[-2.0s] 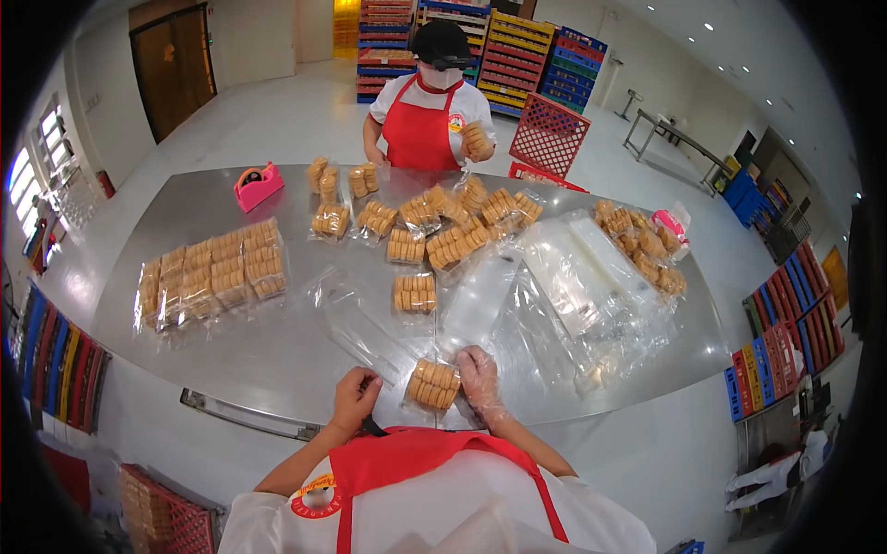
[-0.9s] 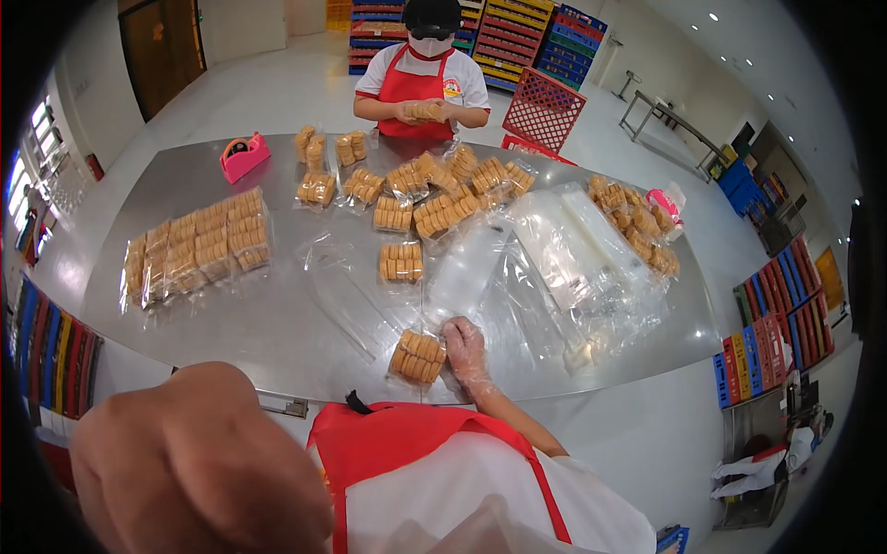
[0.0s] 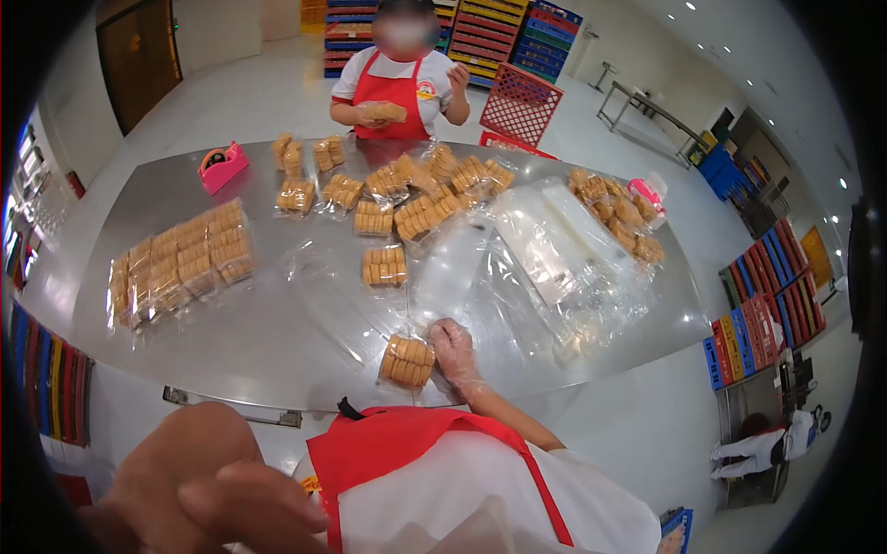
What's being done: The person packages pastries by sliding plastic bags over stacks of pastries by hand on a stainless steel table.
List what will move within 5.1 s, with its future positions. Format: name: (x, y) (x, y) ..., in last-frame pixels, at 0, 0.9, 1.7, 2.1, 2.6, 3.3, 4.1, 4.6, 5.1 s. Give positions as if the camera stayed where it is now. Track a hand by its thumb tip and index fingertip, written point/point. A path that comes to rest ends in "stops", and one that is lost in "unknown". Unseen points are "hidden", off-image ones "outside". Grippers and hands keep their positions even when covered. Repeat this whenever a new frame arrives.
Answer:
wrapped pack of round pastries: (406, 360) (388, 350) (384, 382) (379, 388) (382, 390) (375, 387) (443, 345) (459, 331) (433, 327)
long clear plastic bag: (330, 298) (330, 298) (330, 298) (330, 298) (330, 298) (330, 298) (330, 298) (330, 298) (371, 282)
right hand: (435, 329)/(432, 330) (406, 308)/(399, 314) (391, 349)/(387, 353) (380, 356)/(374, 362) (380, 361)/(372, 360) (385, 382)/(375, 379) (453, 339)/(441, 316) (467, 335)/(466, 296) (409, 344)/(423, 288)

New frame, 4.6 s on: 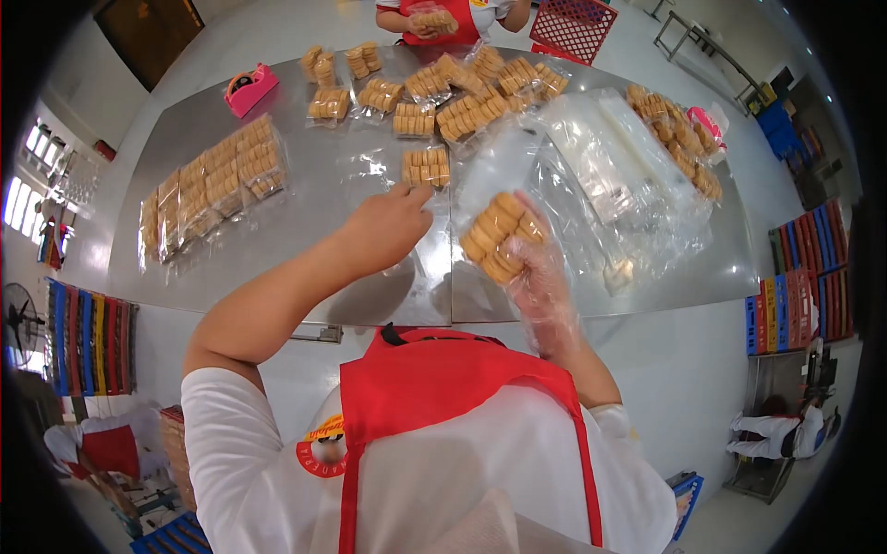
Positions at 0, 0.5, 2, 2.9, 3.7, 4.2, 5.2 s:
wrapped pack of round pastries: (503, 237) (473, 229) (330, 171) hidden (350, 211) stops
wrapped pack of round pastries: (425, 166) (425, 166) (425, 166) (425, 166) (425, 166) (407, 234) (365, 336)
long clear plastic bag: (367, 187) (386, 160) (356, 169) (370, 230) stops
left hand: (403, 232)/(418, 218) (427, 225)/(465, 169) (307, 180)/(346, 141) (385, 266)/(392, 269) (387, 296)/(396, 303) (379, 252)/(350, 198) (328, 311)/(325, 318)
right hand: (512, 241)/(513, 197) (444, 247)/(462, 184) (337, 189)/(314, 141) (341, 217)/(324, 196) (434, 202)/(428, 185) (398, 180)/(403, 172) (358, 289)/(363, 301)

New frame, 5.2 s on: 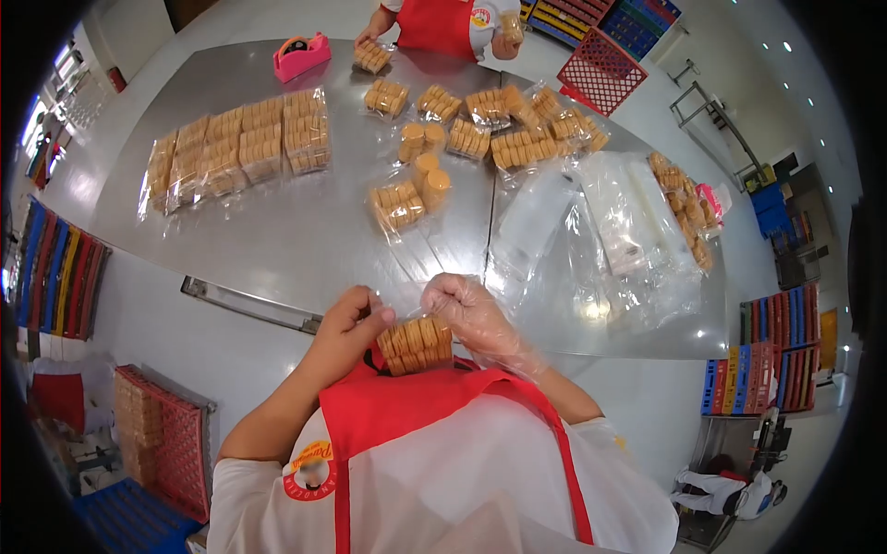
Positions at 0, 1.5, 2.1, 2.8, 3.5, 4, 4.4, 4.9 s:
wrapped pack of round pastries: (414, 345) (355, 326) (525, 309) (530, 309) (462, 275) (418, 257) (407, 243) (366, 238)
long clear plastic bag: (414, 238) (414, 238) (414, 238) (437, 260) (441, 276) (439, 282) (434, 274) (387, 262)
left hand: (385, 315)/(378, 321) (341, 344)/(335, 311) (474, 303)/(473, 288) (475, 289)/(491, 277) (492, 338)/(515, 291) (492, 352)/(513, 322) (502, 361)/(511, 325) (436, 312)/(432, 276)
right hand: (426, 298)/(427, 311) (370, 302)/(367, 304) (575, 298)/(540, 273) (534, 328)/(542, 276) (467, 285)/(460, 269) (451, 269)/(435, 266) (438, 254)/(432, 256) (383, 273)/(385, 267)

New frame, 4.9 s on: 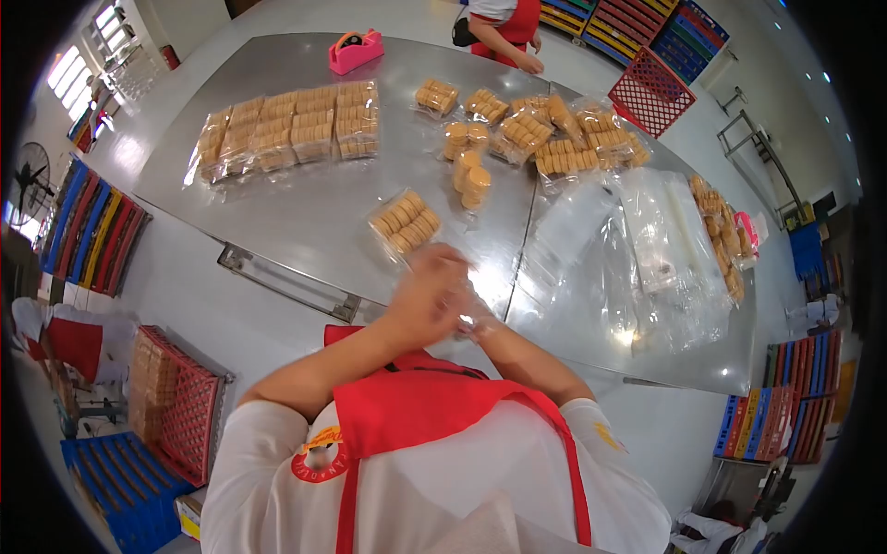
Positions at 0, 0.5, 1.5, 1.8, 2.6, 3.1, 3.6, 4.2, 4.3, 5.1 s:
wrapped pack of round pastries: hidden hidden hidden (440, 243) (394, 229) hidden hidden hidden hidden hidden
wrapped pack of round pastries: (405, 224) (398, 198) (399, 177) (468, 254) (414, 216) (404, 210) stops
long clear plastic bag: (423, 249) (418, 235) (425, 199) (467, 210) (412, 215) (402, 202) stops
wrapped pack of round pastries: (471, 179) (471, 179) (471, 179) (471, 179) (471, 179) (472, 189) (491, 304) (472, 343) (477, 341) (459, 341)
left hand: (461, 297)/(462, 261) (409, 229)/(372, 209) (456, 207)/(461, 206) (423, 140)/(441, 136) (420, 256)/(378, 210) (398, 267)/(370, 243) (490, 315)/(491, 266) (452, 292)/(450, 299) (456, 292)/(454, 295) (439, 303)/(439, 308)
right hand: (417, 259)/(420, 254) (400, 222)/(397, 225) (541, 351)/(533, 355) (530, 339)/(523, 339) (472, 237)/(497, 212) (486, 204)/(494, 200) (497, 284)/(505, 272) (500, 304)/(497, 307) (505, 298)/(499, 306) (480, 295)/(474, 303)

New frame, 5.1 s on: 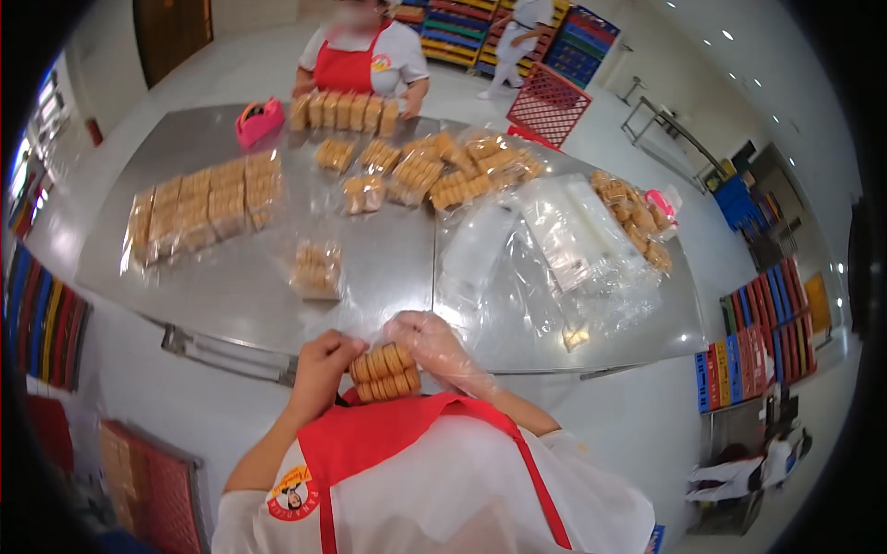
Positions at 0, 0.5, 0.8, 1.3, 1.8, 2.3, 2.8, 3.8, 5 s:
long clear plastic bag: (313, 266) (313, 266) (313, 266) (313, 266) (313, 266) (313, 266) (313, 266) (313, 266) (333, 266)
wrapped pack of round pastries: (384, 373) (390, 379) (383, 382) (380, 400) (313, 403) (247, 395) (226, 359) (376, 269) hidden
left hand: (357, 343)/(360, 348) (358, 350)/(358, 354) (354, 361)/(351, 360) (346, 386)/(364, 378) (316, 431)/(306, 389) (247, 419)/(241, 386) (227, 366)/(244, 364) (272, 223)/(277, 206) (285, 276)/(309, 219)
right hand: (390, 327)/(388, 337) (394, 339)/(396, 346) (388, 345)/(390, 348) (395, 405)/(388, 383) (318, 397)/(315, 386) (250, 385)/(246, 376) (224, 372)/(219, 322) (393, 281)/(378, 229) (303, 289)/(300, 278)

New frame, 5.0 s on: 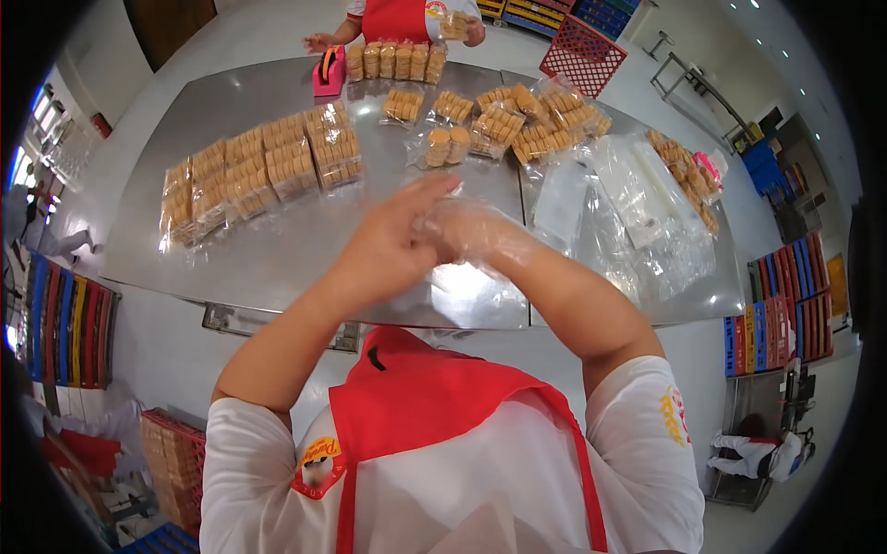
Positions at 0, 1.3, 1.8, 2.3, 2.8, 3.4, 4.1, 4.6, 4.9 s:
long clear plastic bag: (450, 226) (429, 222) stops
wrapped pack of round pastries: (496, 127) (496, 127) (491, 191) (468, 327) (462, 314) (461, 284) (475, 273) (473, 308) (464, 320)
left hand: (423, 242)/(457, 175) (382, 265)/(363, 242) (419, 245)/(399, 221) (451, 289)/(450, 291) (444, 294)/(438, 293) (440, 274)/(438, 269) (450, 265)/(450, 258) (442, 286)/(440, 285) (433, 274)/(434, 283)
right hand: (417, 253)/(409, 240) (501, 175)/(505, 155) (515, 148)/(518, 144) (484, 277)/(474, 279) (482, 284)/(471, 285) (488, 264)/(485, 256) (499, 249)/(494, 242) (497, 265)/(495, 263) (481, 265)/(476, 269)

